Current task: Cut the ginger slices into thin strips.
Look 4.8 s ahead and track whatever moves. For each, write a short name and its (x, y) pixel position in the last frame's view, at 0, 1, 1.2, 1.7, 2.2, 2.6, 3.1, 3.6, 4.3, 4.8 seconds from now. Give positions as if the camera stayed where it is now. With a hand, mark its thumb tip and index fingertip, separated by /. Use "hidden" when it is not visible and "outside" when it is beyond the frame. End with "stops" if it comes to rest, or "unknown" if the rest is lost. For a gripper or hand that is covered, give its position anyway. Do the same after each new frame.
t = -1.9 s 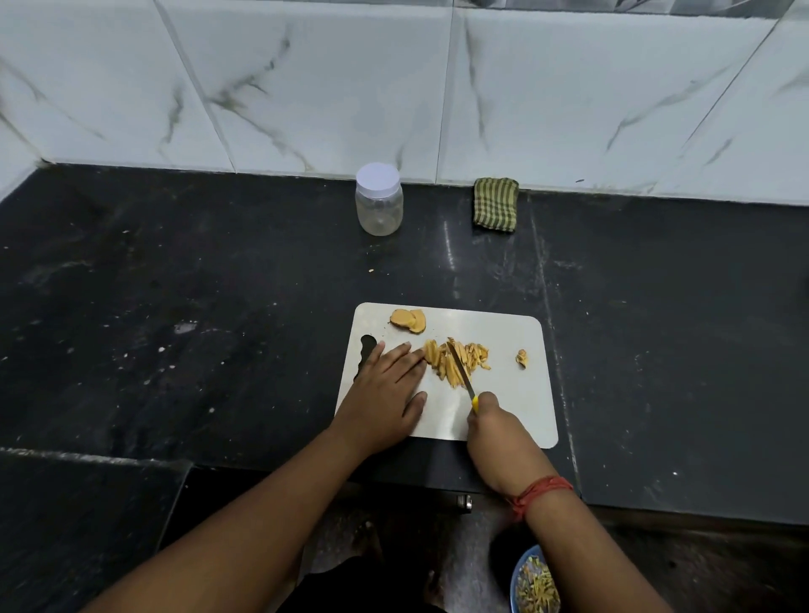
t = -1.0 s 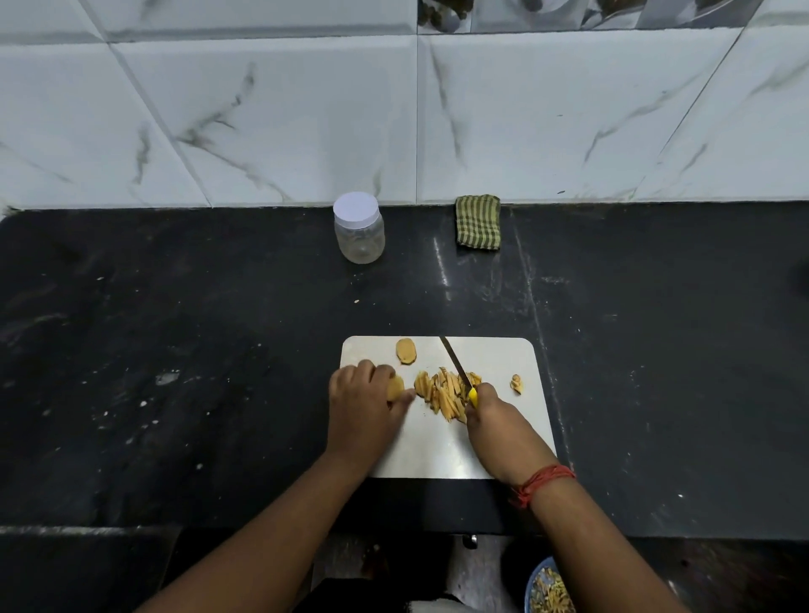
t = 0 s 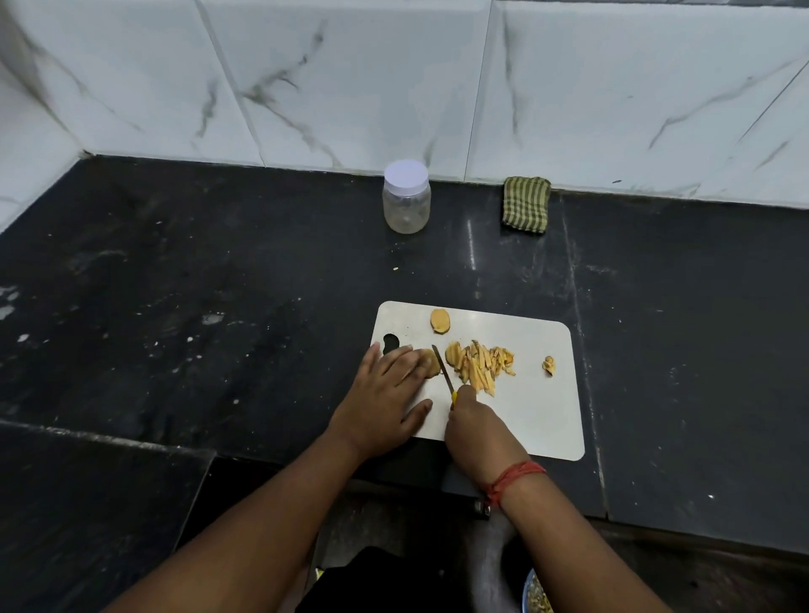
small knife with yellow handle: (447, 379) (463, 407) (450, 393) (441, 381) (449, 402) (451, 391) (438, 379) (437, 380) (438, 398) (444, 388)
right hand: (461, 411)/(461, 395) (490, 463)/(478, 446) (469, 438)/(463, 419) (457, 423)/(461, 400) (470, 452)/(468, 433) (471, 439)/(465, 420) (456, 419)/(463, 388) (451, 418)/(460, 390) (463, 443)/(460, 426) (463, 432)/(460, 411)

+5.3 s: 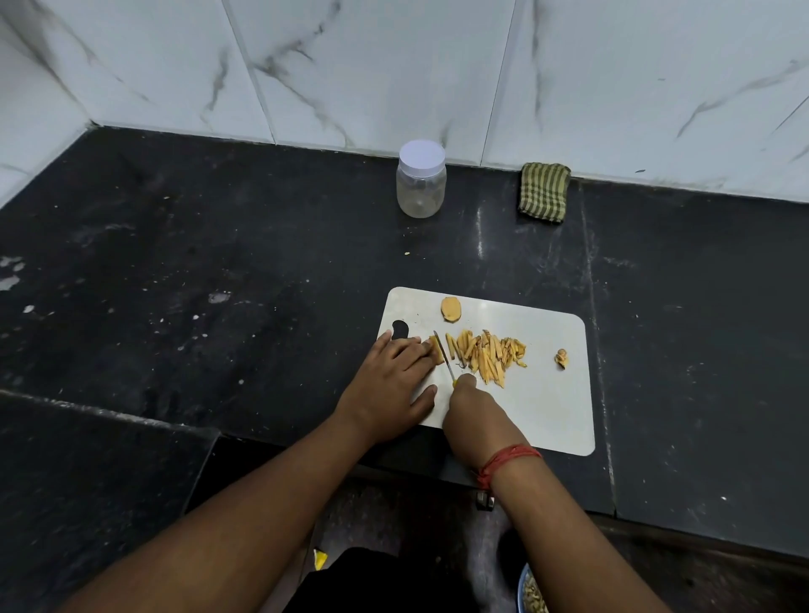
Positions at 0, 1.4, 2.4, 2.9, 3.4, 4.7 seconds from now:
small knife with yellow handle: (447, 363) (465, 385) (445, 361) (441, 354) (447, 381) (445, 362)
right hand: (464, 404)/(463, 385) (484, 437)/(476, 415) (461, 401)/(461, 382) (449, 392)/(459, 371) (464, 425)/(466, 402) (464, 402)/(462, 379)

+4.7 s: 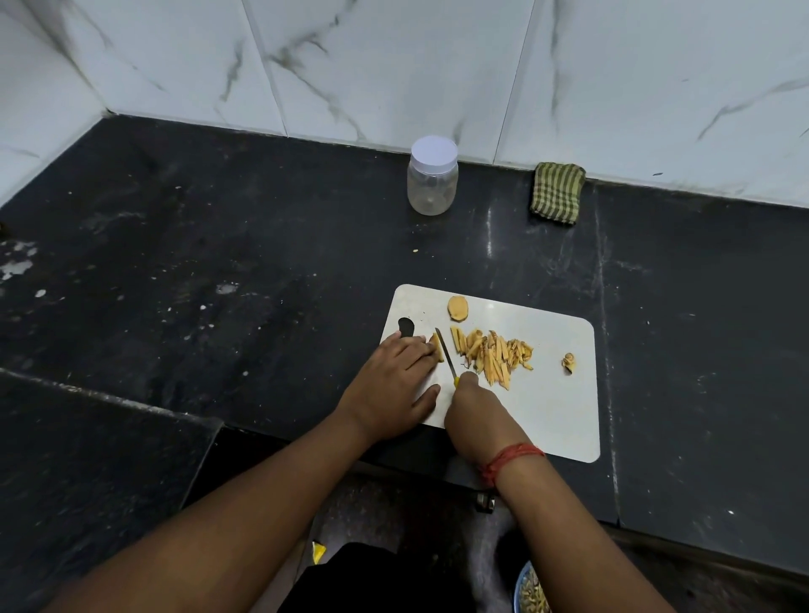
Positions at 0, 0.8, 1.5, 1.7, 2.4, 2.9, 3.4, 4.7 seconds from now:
small knife with yellow handle: (450, 361) (447, 363) (460, 375) (462, 365) (444, 360) (446, 370) (457, 387) (443, 364)
right hand: (468, 403)/(466, 379) (462, 408)/(467, 389) (479, 422)/(475, 401) (478, 406)/(482, 380) (461, 398)/(459, 381) (464, 411)/(467, 390) (477, 433)/(472, 419) (462, 404)/(460, 390)

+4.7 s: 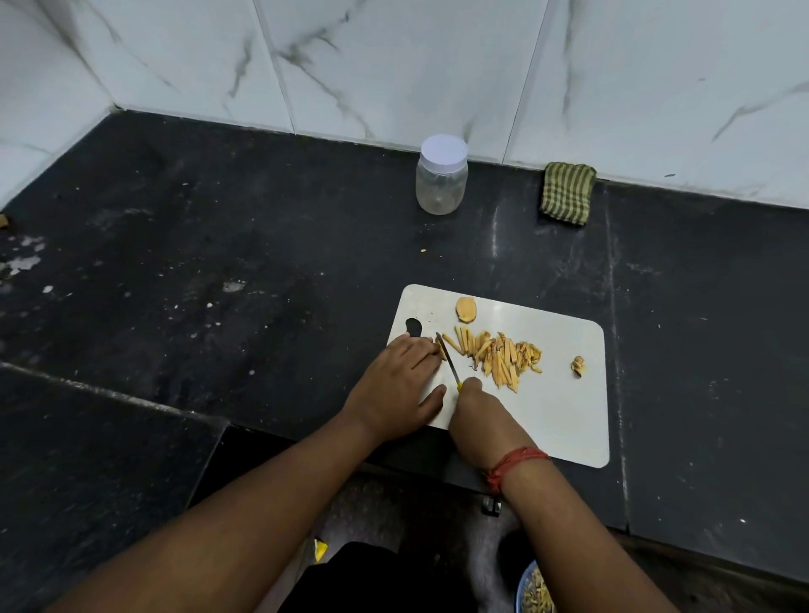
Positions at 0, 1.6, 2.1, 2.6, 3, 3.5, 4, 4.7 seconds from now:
small knife with yellow handle: (451, 365) hidden (537, 344) (524, 319) (496, 325) (489, 367) (462, 364) (459, 391)
oval ginger slice: (466, 310) (466, 310) (468, 308) (456, 317) (444, 336) (443, 351) stops
left hand: (443, 386)/(437, 359) (443, 386)/(445, 351) (456, 317)/(470, 297) (448, 324)/(459, 309) (434, 345)/(443, 336) (434, 375)/(439, 347) (442, 386)/(443, 354) (436, 382)/(440, 354)

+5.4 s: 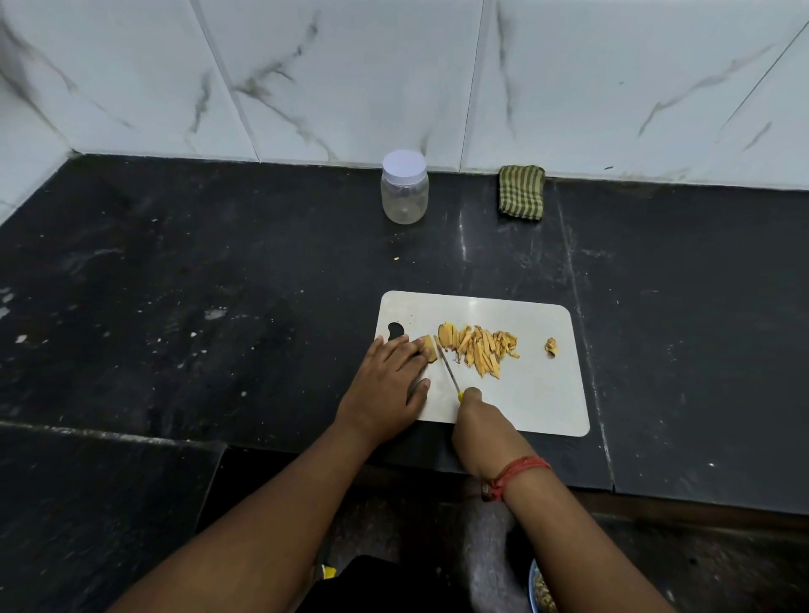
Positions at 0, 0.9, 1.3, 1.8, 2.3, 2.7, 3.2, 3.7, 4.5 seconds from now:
small knife with yellow handle: (451, 375) (443, 376) (450, 389) (447, 379) (449, 365) (438, 362) (438, 366) (447, 383) (450, 377)
right hand: (473, 423)/(465, 408) (460, 421)/(460, 400) (472, 443)/(468, 423) (470, 423)/(463, 404) (470, 408)/(464, 393) (461, 401)/(453, 388) (459, 405)/(454, 390) (471, 430)/(464, 411) (475, 422)/(465, 404)

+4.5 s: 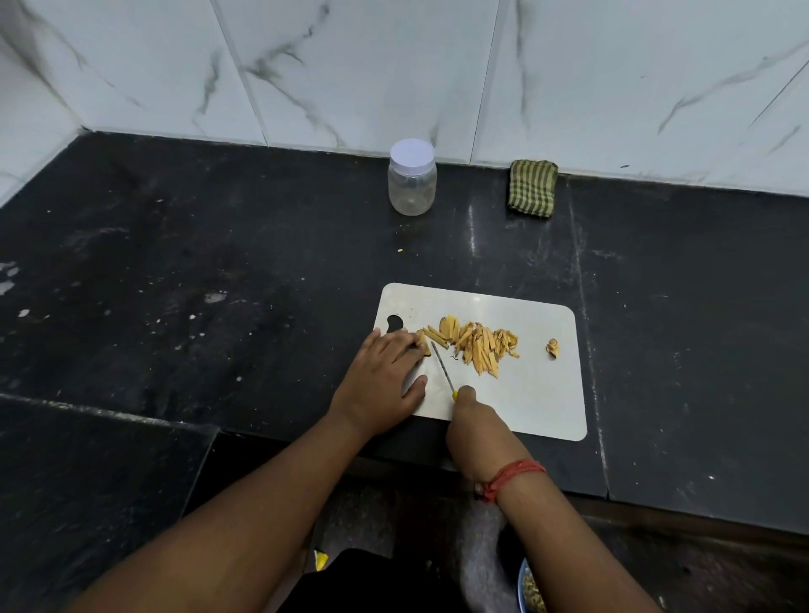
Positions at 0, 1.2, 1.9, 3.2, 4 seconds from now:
right hand: (469, 421)/(460, 402) (453, 405)/(452, 390) (471, 429)/(466, 410) (451, 406)/(454, 387) (462, 409)/(456, 391)

